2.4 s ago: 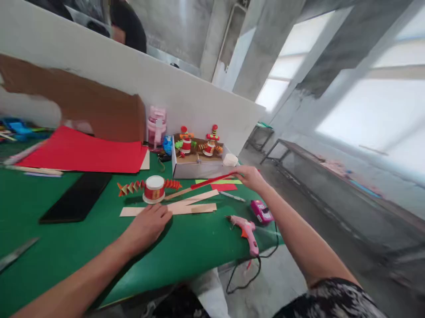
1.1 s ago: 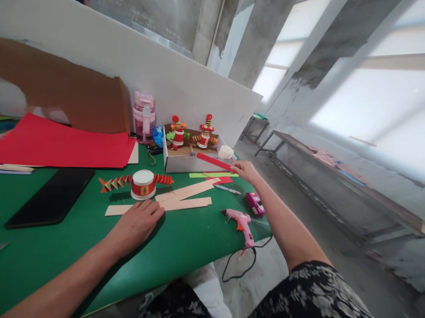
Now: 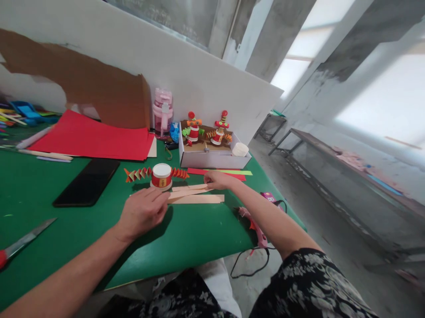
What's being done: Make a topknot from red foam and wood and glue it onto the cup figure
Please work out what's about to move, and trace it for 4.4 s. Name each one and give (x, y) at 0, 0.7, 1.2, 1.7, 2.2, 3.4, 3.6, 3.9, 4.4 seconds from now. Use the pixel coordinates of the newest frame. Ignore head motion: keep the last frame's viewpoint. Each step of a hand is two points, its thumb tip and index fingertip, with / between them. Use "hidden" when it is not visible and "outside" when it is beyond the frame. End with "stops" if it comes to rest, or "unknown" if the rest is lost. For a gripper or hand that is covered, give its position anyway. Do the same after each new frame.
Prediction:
bunch of thin wooden strips: (190, 193) (194, 189) (179, 196) (172, 193) (178, 204) (230, 175) stops
left hand: (164, 198)/(168, 199) (133, 182)/(138, 182) (133, 181)/(138, 181) (130, 179)/(137, 178) (129, 178)/(135, 177) (145, 181)/(152, 180) (119, 190)/(128, 188) (121, 198)/(128, 196) (125, 201)/(133, 202)
right hand: (207, 187)/(205, 184) (222, 176)/(218, 175) (198, 195)/(198, 194) (185, 205)/(184, 192) (192, 206)/(185, 202) (147, 195)/(157, 200) (135, 188)/(142, 195) (137, 193)/(137, 201) (124, 202)/(132, 207)

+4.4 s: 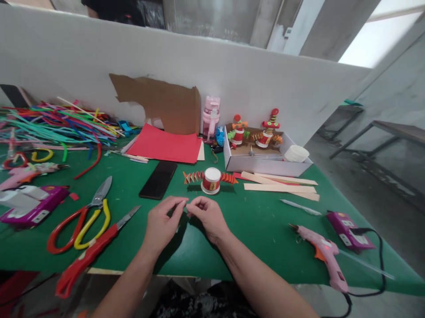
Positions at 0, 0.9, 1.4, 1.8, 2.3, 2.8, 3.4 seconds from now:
left hand: (184, 202)/(189, 203) (196, 211)/(203, 212) (143, 309)/(156, 308) (181, 213)/(202, 198) (116, 312)/outside unknown
right hand: (184, 203)/(189, 209) (232, 182)/(216, 198) (225, 183)/(214, 198) (222, 184)/(212, 199) (218, 185)/(210, 199) (193, 199)/(194, 208) (173, 215)/(175, 223)

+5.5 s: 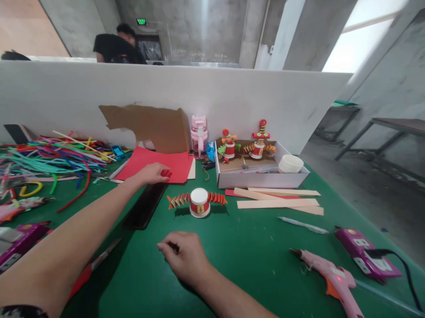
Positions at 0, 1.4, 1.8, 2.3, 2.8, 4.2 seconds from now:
red foam sheet: (156, 166) (90, 301) (168, 313) outside (184, 286) (184, 293)
left hand: (168, 178)/(170, 171) outside outside outside/(147, 299) (132, 302)/(139, 297) outside/(135, 314)
right hand: (157, 245)/(161, 256) (210, 302)/(211, 317) outside outside (256, 289)/(262, 307) (255, 297)/(251, 297)

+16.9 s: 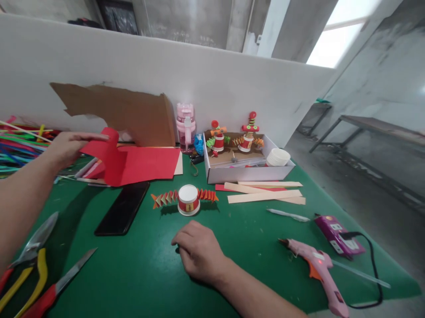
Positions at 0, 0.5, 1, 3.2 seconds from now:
red foam sheet: (113, 159) (142, 170) stops
left hand: (94, 146)/(106, 143) (178, 154)/(182, 157) unknown
right hand: (182, 246)/(171, 249) (177, 246)/(169, 241) (173, 252)/(165, 248) (230, 230)/(219, 217)

